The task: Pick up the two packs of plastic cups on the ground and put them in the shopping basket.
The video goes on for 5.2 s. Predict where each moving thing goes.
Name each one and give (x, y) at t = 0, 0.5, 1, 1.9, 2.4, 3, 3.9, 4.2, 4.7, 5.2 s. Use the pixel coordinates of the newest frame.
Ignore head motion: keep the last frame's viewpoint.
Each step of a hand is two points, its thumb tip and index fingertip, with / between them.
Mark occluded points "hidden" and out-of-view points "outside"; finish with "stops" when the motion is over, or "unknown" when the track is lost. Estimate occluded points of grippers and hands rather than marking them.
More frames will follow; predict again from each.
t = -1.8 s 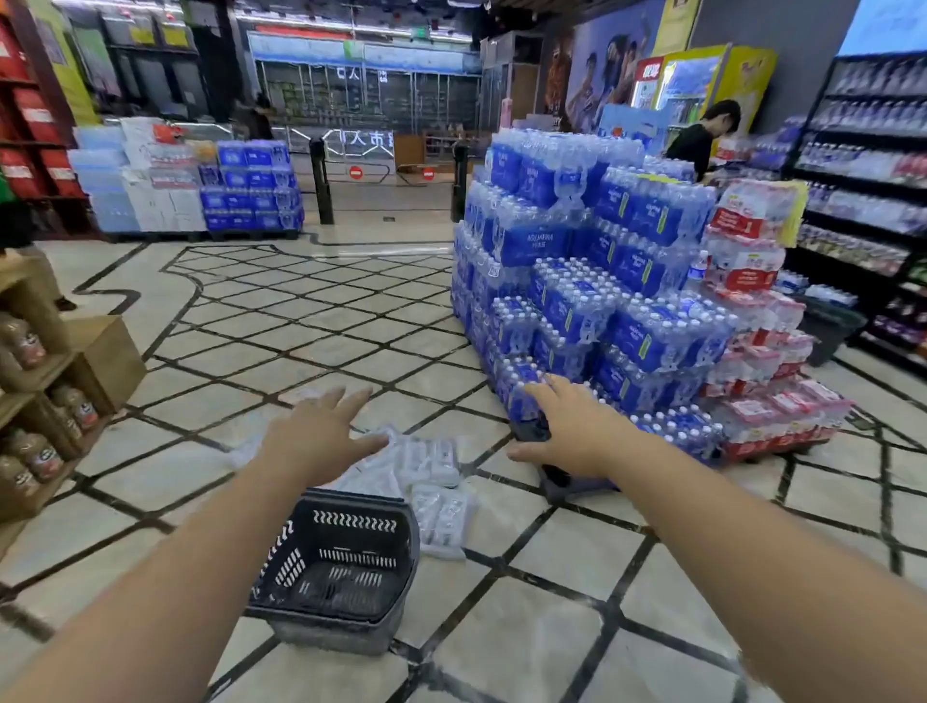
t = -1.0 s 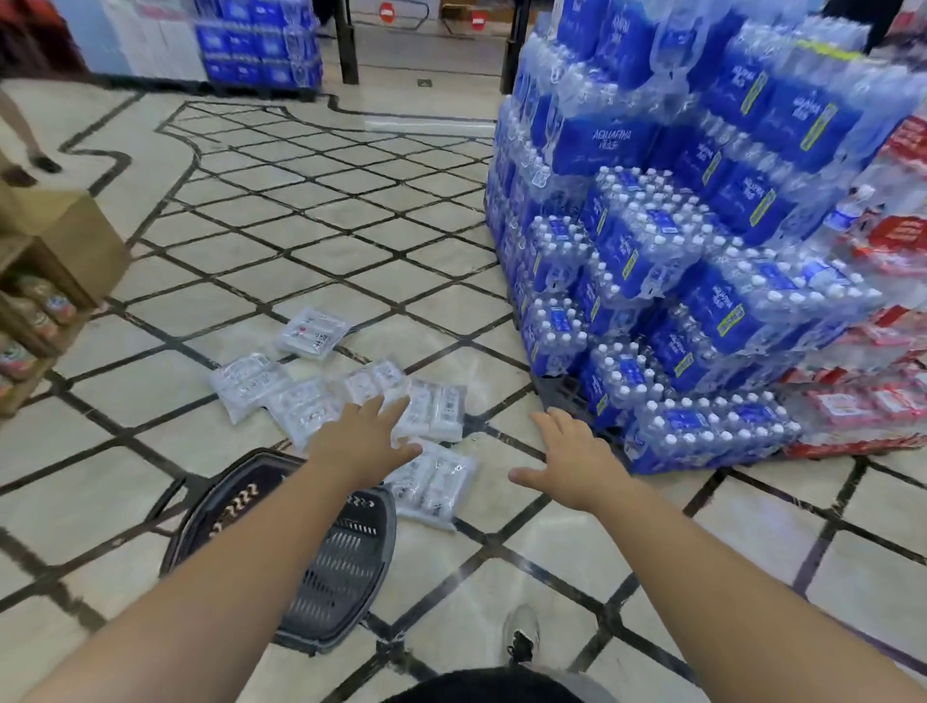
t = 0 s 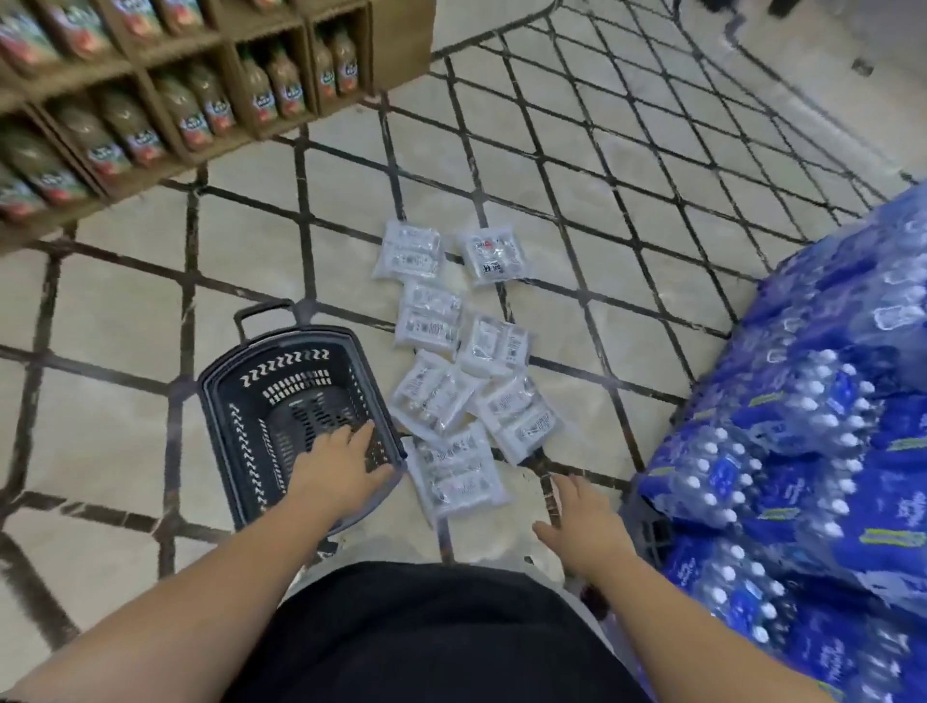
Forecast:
twin pack of clear plastic cups: (456, 473) (456, 473) (456, 473) (476, 489) (506, 404) (335, 403) (298, 416) (312, 435) stops
left hand: (391, 463)/(368, 419) (472, 468)/(435, 453) (452, 484)/(429, 487) (457, 496)/(438, 500) (481, 421)/(448, 434) (283, 413)/(234, 419) (274, 429)/(240, 432) (286, 444)/(263, 437) (294, 458)/(273, 449) (306, 448)/(295, 417)
right hand: (535, 519)/(557, 472) (566, 427)/(568, 395) (499, 469)/(504, 447) (494, 478)/(501, 464) (535, 384)/(536, 357) (380, 378)/(402, 340) (336, 394)/(352, 373) (342, 423)/(358, 408) (344, 439)/(357, 422) (345, 430)/(330, 406)

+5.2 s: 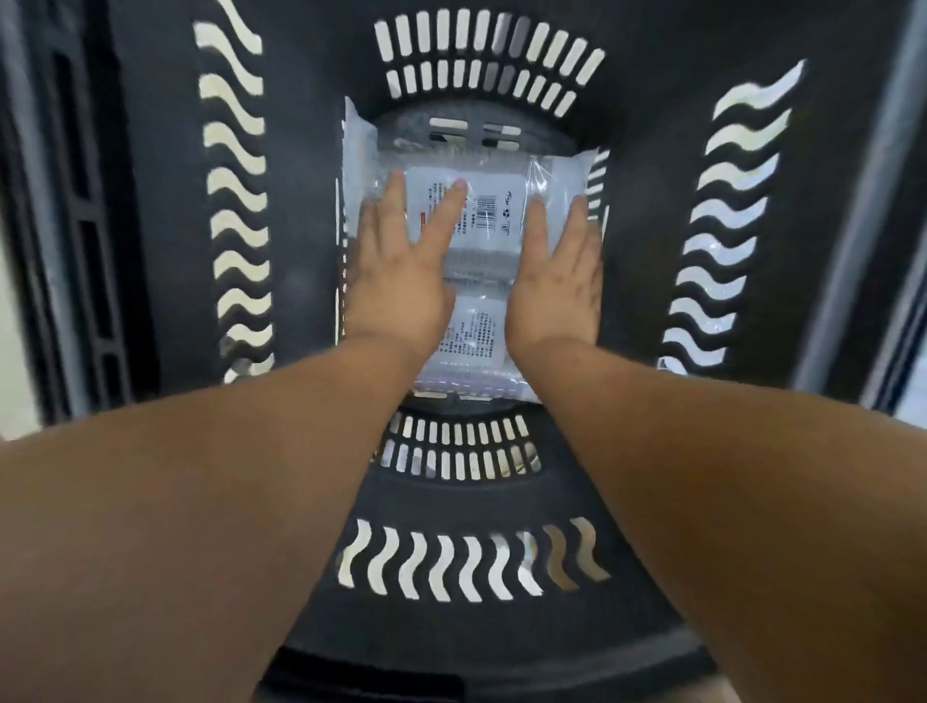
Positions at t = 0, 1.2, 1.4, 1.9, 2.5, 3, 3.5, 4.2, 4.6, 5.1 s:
twin pack of clear plastic cups: (471, 268) (537, 334) (537, 334) (537, 334) (537, 334) (537, 334) (537, 334) (537, 334) (537, 334) hidden
twin pack of clear plastic cups: (926, 426) (926, 426) (926, 426) (926, 426) (926, 426) (926, 426) (904, 424) outside hidden hidden

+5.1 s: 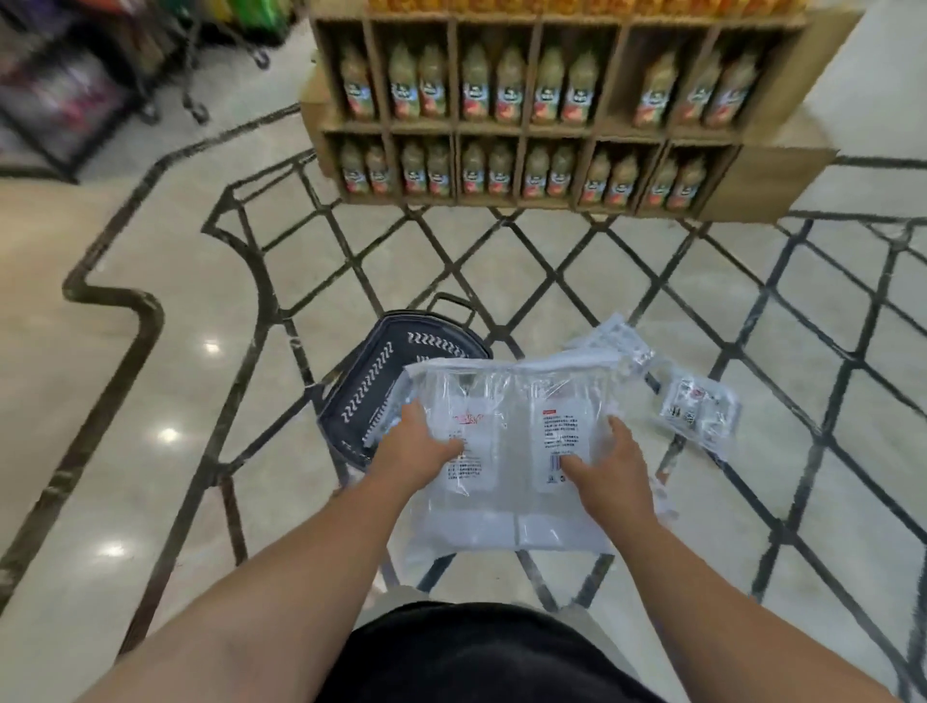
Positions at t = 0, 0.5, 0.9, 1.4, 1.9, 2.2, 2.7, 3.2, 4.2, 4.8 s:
twin pack of clear plastic cups: (510, 452) (287, 424) (302, 382) (386, 356) (400, 380) (409, 412) (408, 413) (414, 403) stops
left hand: (464, 442)/(421, 415) (237, 429)/(198, 424) (257, 396)/(220, 400) (357, 372)/(325, 392) (386, 398)/(367, 414) (398, 426)/(386, 442) (404, 429)/(381, 406) (394, 379)/(362, 351) (424, 306)/(424, 250) (525, 348)/(526, 293)
right hand: (564, 460)/(602, 425) (339, 401)/(362, 360) (348, 352)/(359, 318) (413, 321)/(414, 296) (419, 356)/(417, 338) (424, 389)/(424, 375) (426, 397)/(424, 378) (422, 356)/(412, 308) (540, 342)/(595, 288) (605, 416)/(663, 383)

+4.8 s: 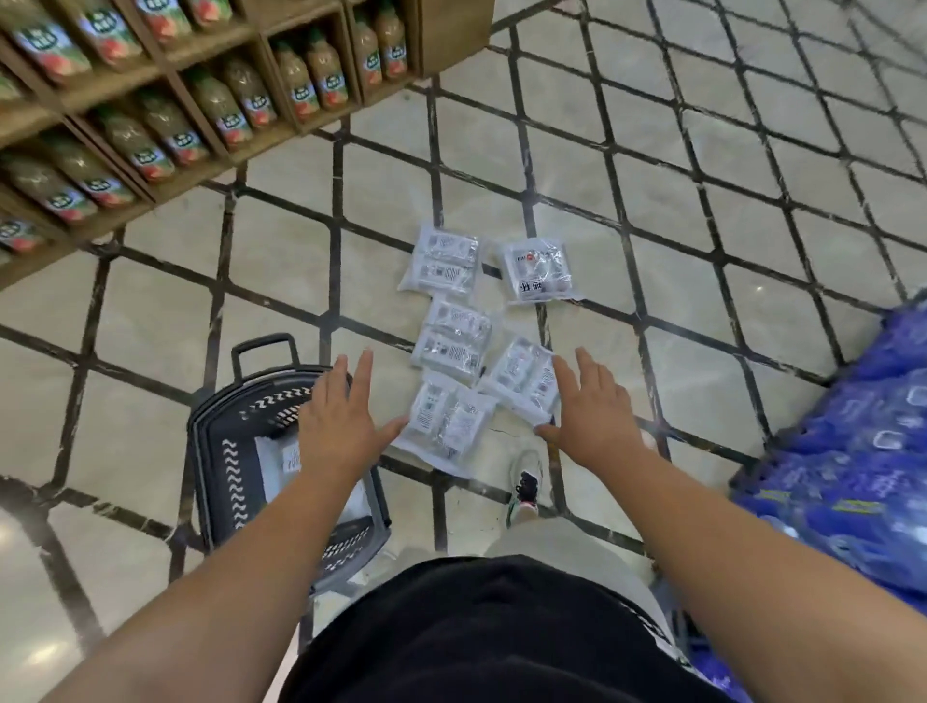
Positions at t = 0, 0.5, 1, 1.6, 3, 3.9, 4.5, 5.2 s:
twin pack of clear plastic cups: (446, 422) (446, 422) (446, 422) (448, 413) (216, 523) (296, 479) (320, 471) (358, 356)
left hand: (406, 412)/(359, 348) (440, 383)/(400, 360) (431, 405)/(408, 386) (430, 408)/(408, 392) (173, 595)/(119, 655) (280, 523)/(279, 560) (308, 502)/(289, 538) (274, 569)/(209, 606)
right hand: (533, 424)/(560, 352) (510, 395)/(512, 349) (475, 431)/(488, 410) (467, 423)/(490, 412) (234, 471)/(192, 411) (271, 454)/(236, 431) (301, 451)/(274, 433) (324, 418)/(300, 378)

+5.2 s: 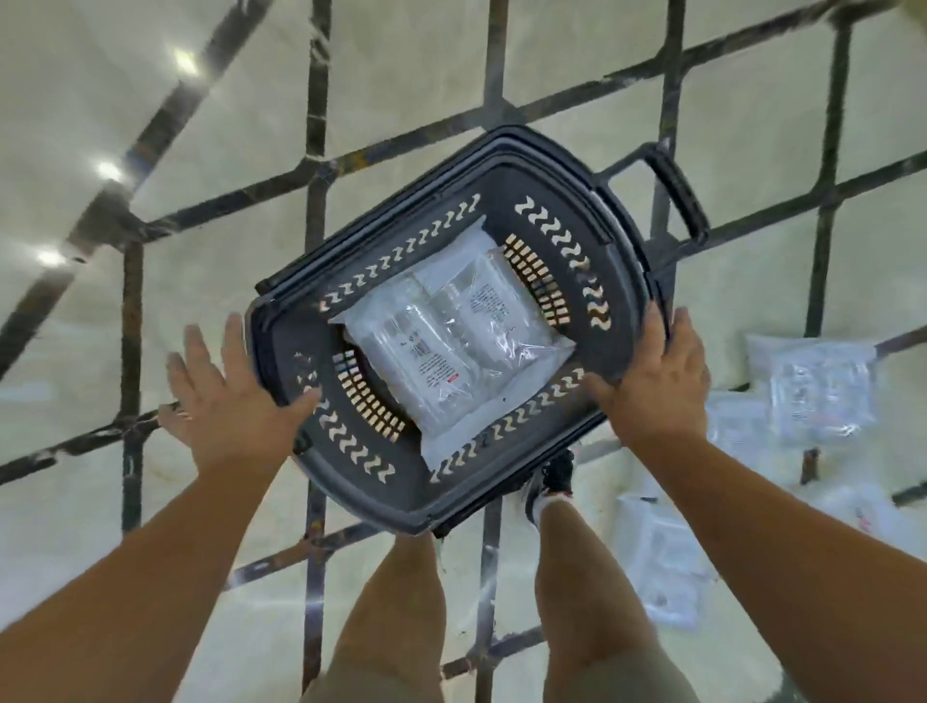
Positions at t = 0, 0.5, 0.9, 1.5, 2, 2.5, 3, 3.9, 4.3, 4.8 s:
black plastic shopping basket: (452, 330) (443, 336) (500, 321) (683, 353) (724, 349) stops
left hand: (318, 392)/(227, 321) (335, 417)/(273, 389) (392, 404)/(355, 373) (574, 435)/(525, 400) (661, 387)/(714, 270) outside unknown
right hand: (588, 374)/(658, 306) (624, 347)/(665, 309) (693, 328)/(729, 288) (858, 359)/(900, 326) (813, 430)/(913, 362) outside unknown

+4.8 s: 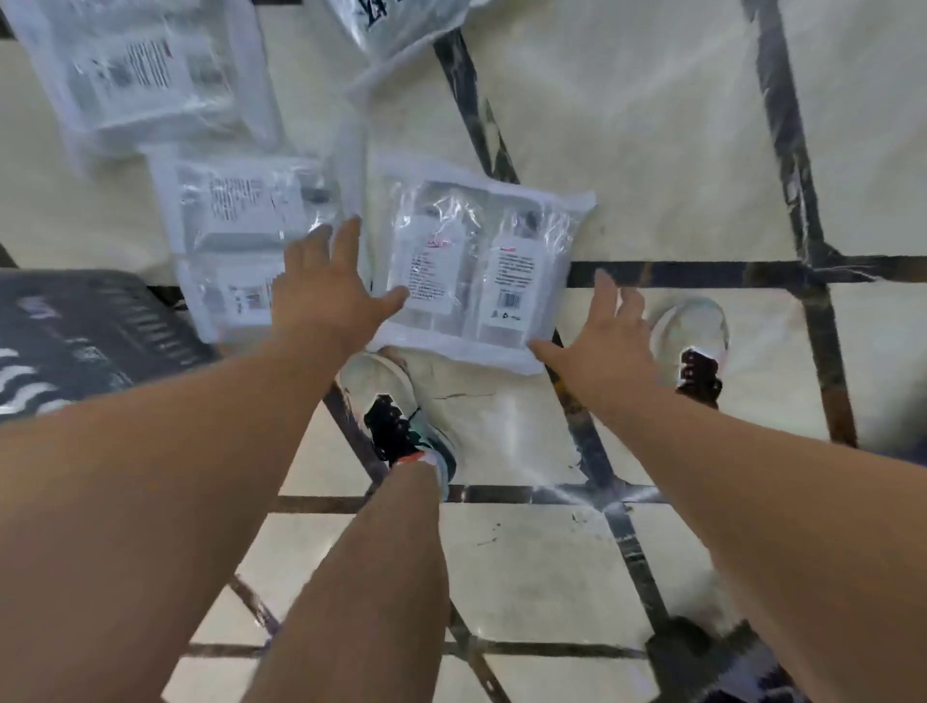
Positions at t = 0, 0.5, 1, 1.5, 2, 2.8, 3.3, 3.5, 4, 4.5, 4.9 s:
twin pack of clear plastic cups: (472, 268) (474, 261) (514, 249) hidden hidden hidden outside outside outside outside outside
left hand: (400, 284)/(344, 214) (425, 268)/(376, 207) (457, 276)/(376, 199) unknown
right hand: (533, 338)/(606, 269) (504, 300)/(569, 271) (572, 293)/(653, 233) unknown

